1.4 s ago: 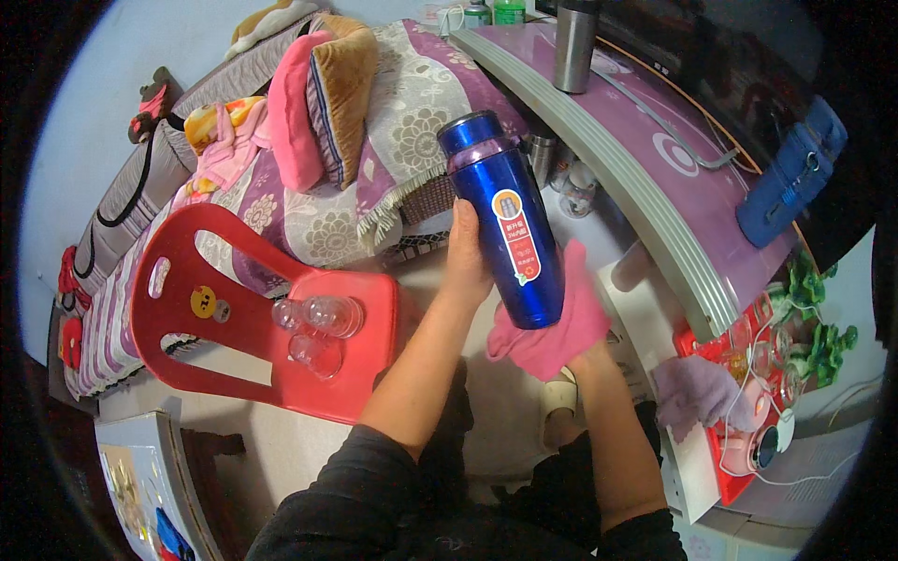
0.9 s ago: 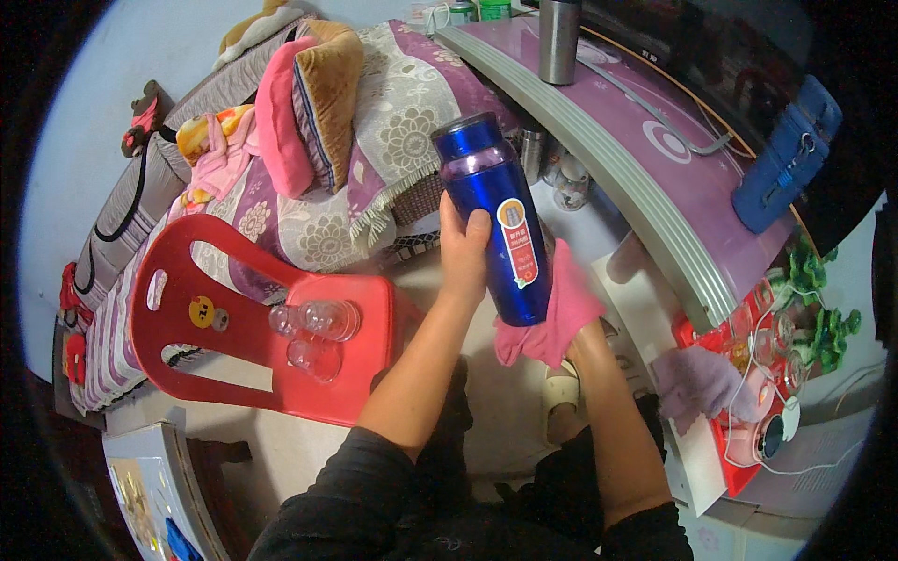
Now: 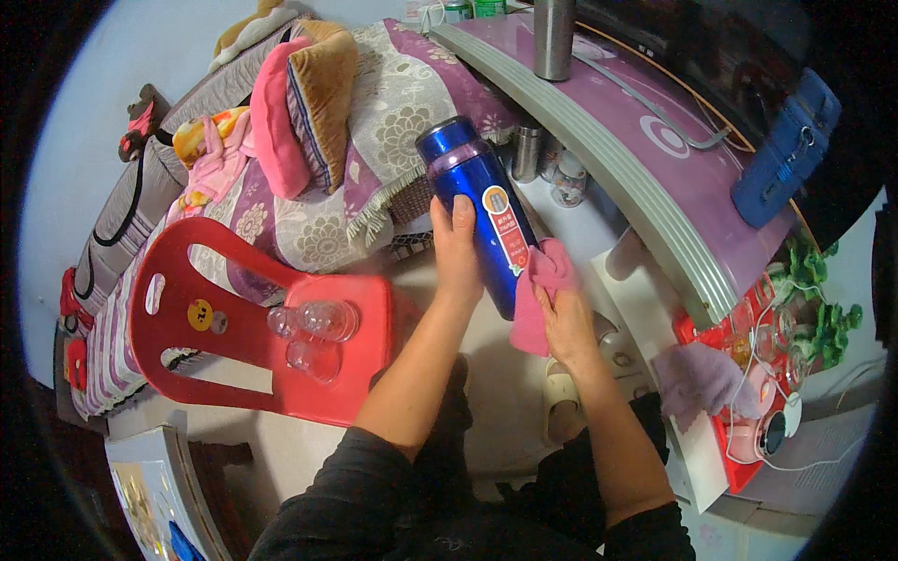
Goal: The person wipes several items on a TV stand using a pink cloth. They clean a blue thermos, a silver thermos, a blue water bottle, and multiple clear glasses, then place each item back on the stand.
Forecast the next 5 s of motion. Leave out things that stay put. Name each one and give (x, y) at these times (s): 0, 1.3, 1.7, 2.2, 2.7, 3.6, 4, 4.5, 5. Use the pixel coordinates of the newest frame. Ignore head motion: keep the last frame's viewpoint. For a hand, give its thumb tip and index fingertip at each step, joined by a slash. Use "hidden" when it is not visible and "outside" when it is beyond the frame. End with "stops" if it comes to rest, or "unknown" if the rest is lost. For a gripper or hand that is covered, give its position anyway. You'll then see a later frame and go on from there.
shiny blue thermos: (481, 215) (538, 270) (529, 296) (540, 334) (540, 285) (463, 209) (469, 200) (480, 194) (543, 233)
pink cloth: (542, 295) (578, 272) (585, 265) (610, 265) (573, 243) (513, 302) (519, 313) (529, 289) (542, 294)
left hand: (454, 194)/(460, 185) (549, 270)/(534, 218) (540, 263)/(540, 240) (547, 275)/(569, 295) (532, 235)/(543, 241) (416, 195)/(445, 190) (412, 199)/(483, 179) (462, 197)/(463, 181) (535, 229)/(522, 210)
right hand: (531, 286)/(544, 252) (604, 230)/(605, 219) (608, 225)/(594, 213) (627, 237)/(597, 236) (579, 220)/(593, 203) (528, 259)/(528, 247) (565, 241)/(527, 249) (537, 260)/(545, 247) (559, 253)/(566, 232)

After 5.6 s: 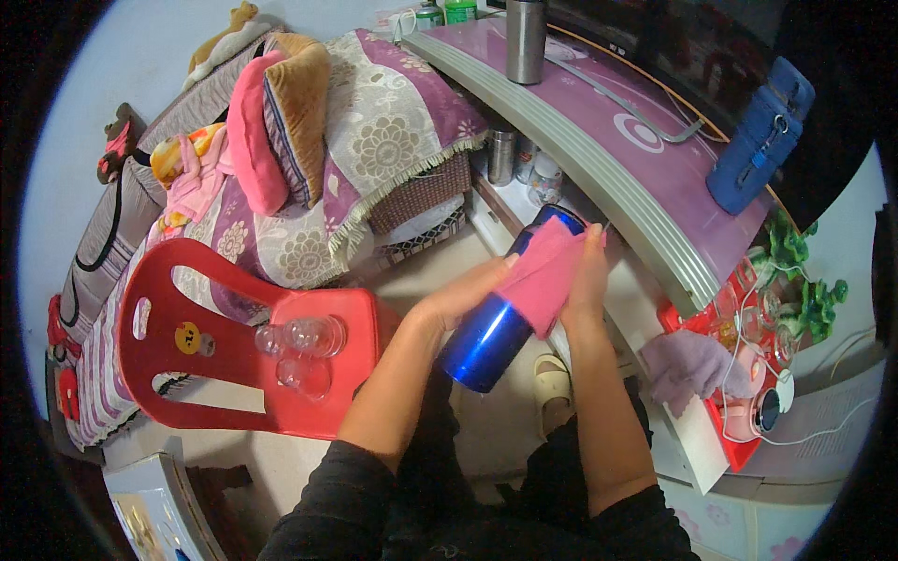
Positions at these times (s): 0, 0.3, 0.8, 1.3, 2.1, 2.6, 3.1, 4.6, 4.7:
shiny blue thermos: (509, 303) (481, 247) (425, 212) (453, 195) (507, 169) (525, 182) (532, 178) (536, 169) (536, 169)
pink cloth: (543, 275) (538, 271) (523, 268) (545, 293) (556, 280) (564, 279) (562, 282) (564, 257) (564, 258)
silver thermos with black band: (526, 35) (526, 35) (526, 35) (526, 35) (526, 35) (526, 35) (526, 35) (484, 158) (486, 169)
left hand: (520, 254)/(530, 263) (437, 206)/(491, 222) (362, 205)/(410, 190) (460, 192)/(435, 185) (529, 176)/(495, 162) (533, 204)/(503, 179) (540, 203)/(513, 182) (512, 213)/(458, 163) (512, 222)/(459, 172)
right hand: (598, 227)/(572, 218) (558, 232)/(528, 221) (558, 237)/(522, 224) (577, 250)/(548, 250) (593, 243)/(553, 234) (599, 244)/(564, 223) (595, 246)/(566, 233) (594, 215)/(567, 219) (588, 214)/(562, 220)

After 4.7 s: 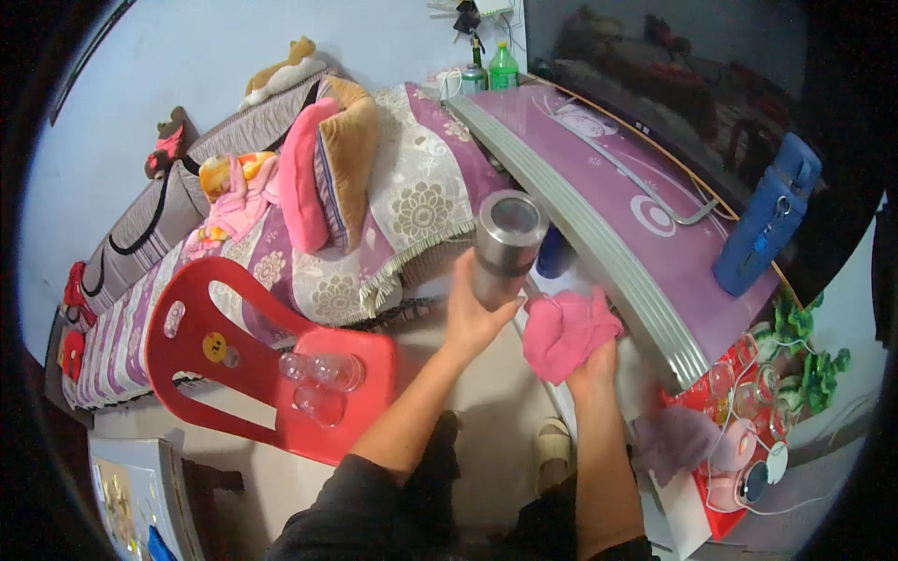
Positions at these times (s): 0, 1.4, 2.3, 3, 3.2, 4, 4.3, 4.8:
pink cloth: (567, 334) (574, 326) (594, 325) (590, 324) (600, 319) (604, 311) (607, 316) (589, 329)
silver thermos with black band: (505, 250) (523, 334) (545, 353) (540, 355) (553, 344) (556, 326) (563, 327) (540, 329)
left hand: (523, 298)/(482, 249) (512, 378)/(519, 321) (547, 393)/(556, 342) (540, 357)/(557, 336) (564, 364)/(549, 320) (549, 365)/(537, 300) (552, 367)/(544, 305) (532, 358)/(533, 304)
right hand: (593, 296)/(569, 299) (604, 295)/(584, 286) (603, 302)/(595, 278) (603, 299)/(593, 277) (599, 299)/(595, 280) (617, 316)/(609, 285) (616, 301)/(608, 284) (577, 318)/(577, 297)

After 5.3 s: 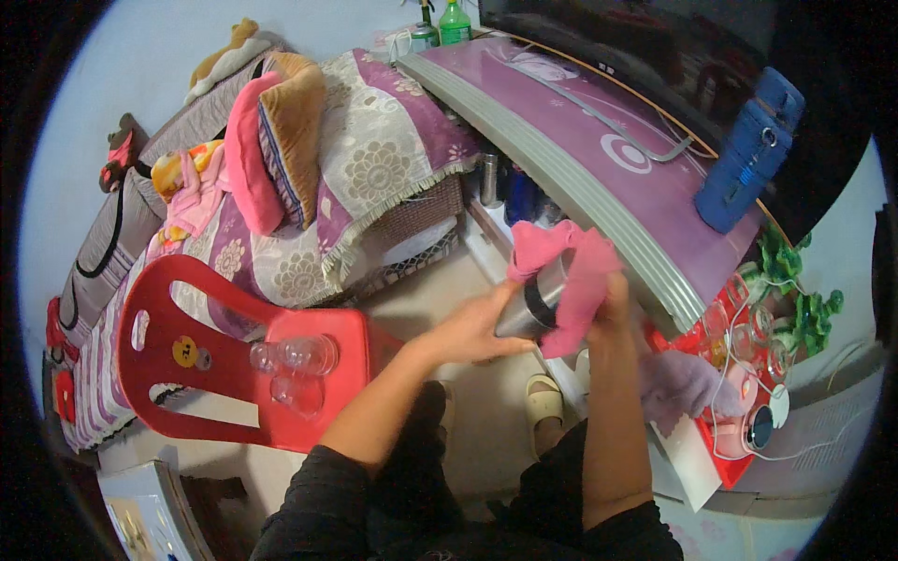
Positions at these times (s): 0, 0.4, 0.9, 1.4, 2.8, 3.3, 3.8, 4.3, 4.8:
pink cloth: (575, 276) (592, 278) (578, 273) (585, 274) (511, 346) (505, 321) (524, 319) (516, 326) (507, 315)
silver thermos with black band: (530, 306) (549, 323) (536, 301) (548, 297) (458, 243) (453, 260) (506, 282) (480, 270) (461, 261)
left hand: (532, 349)/(526, 278) (543, 316)/(565, 310) (558, 305)/(522, 254) (538, 275)/(549, 275) (371, 216)/(444, 188) (402, 219)/(443, 213) (495, 244)/(490, 232) (444, 226)/(467, 225) (402, 218)/(437, 218)
right hand: (600, 243)/(578, 236) (618, 274)/(589, 257) (571, 253)/(567, 245) (610, 250)/(577, 240) (529, 280)/(504, 273) (494, 300)/(490, 298) (527, 265)/(520, 265) (522, 273)/(513, 271) (499, 315)/(493, 292)

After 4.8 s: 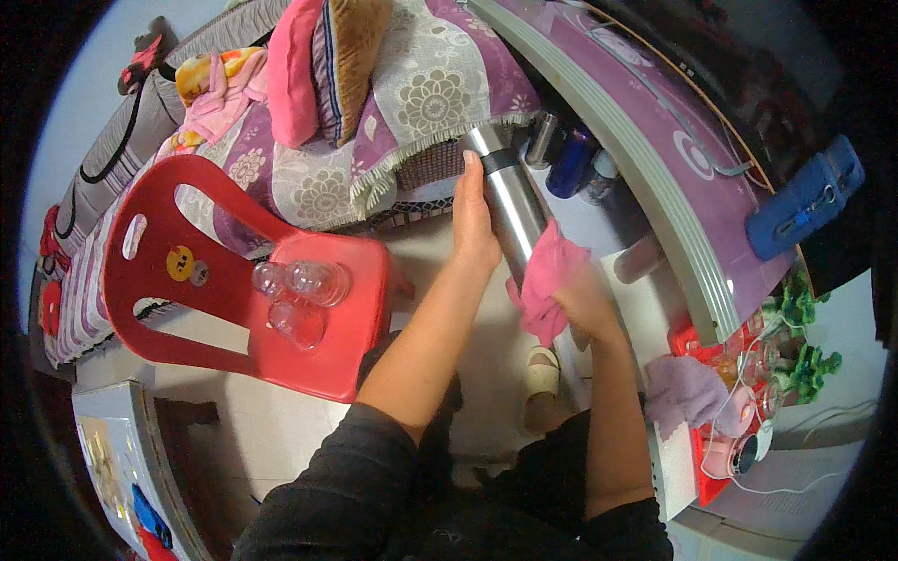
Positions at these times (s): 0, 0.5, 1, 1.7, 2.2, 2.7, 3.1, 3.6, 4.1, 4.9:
pink cloth: (550, 280) (554, 293) (568, 285) (543, 287) (545, 295) (545, 275) (546, 289) (533, 303) (527, 308) (558, 288)
silver thermos with black band: (514, 213) (512, 225) (541, 260) (512, 226) (518, 240) (512, 236) (506, 222) (508, 204) (493, 185) (539, 182)
left hand: (464, 154)/(495, 163) (468, 148)/(528, 167) (551, 193)/(556, 194) (482, 158)/(498, 172) (508, 166)/(516, 178) (508, 172)/(508, 185) (471, 150)/(477, 157) (548, 187)/(510, 147) (539, 198)/(495, 161) (550, 214)/(522, 180)
right hand: (542, 279)/(540, 253) (551, 265)/(546, 252) (578, 234)/(566, 235) (533, 302)/(547, 267) (532, 282)/(541, 259) (530, 277)/(542, 257) (543, 296)/(549, 263) (541, 274)/(546, 269) (533, 277)/(537, 273) (564, 268)/(562, 252)

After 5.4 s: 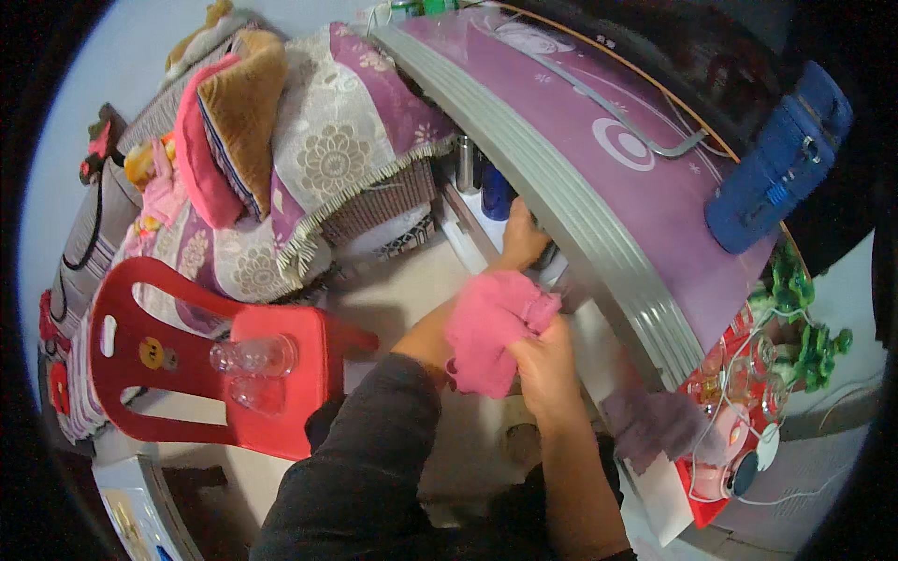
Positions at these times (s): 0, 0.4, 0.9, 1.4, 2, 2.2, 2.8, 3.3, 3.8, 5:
pink cloth: (495, 328) (499, 340) (480, 346) (500, 347) (509, 317) (499, 297) (513, 243) (596, 238) (561, 248) (535, 262)
silver thermos with black band: (540, 245) (563, 212) (575, 212) (585, 189) (550, 205) (550, 205) hidden hidden hidden hidden
left hand: (559, 228)/(544, 197) (570, 222)/(557, 199) (575, 250)/(557, 227) (591, 227)/(580, 214) (545, 245)/(545, 259) (486, 263)/(511, 286) (546, 276)/(542, 246) (622, 258)/(620, 245) (592, 271)/(594, 250) (546, 264)/(542, 247)
right hand: (496, 317)/(496, 298) (500, 338)/(508, 318) (477, 348)/(494, 325) (486, 344)/(505, 323) (510, 330)/(525, 310) (477, 342)/(483, 313) (464, 407)/(460, 372) (491, 446)/(481, 418) (485, 448)/(475, 424) (476, 413)/(484, 397)

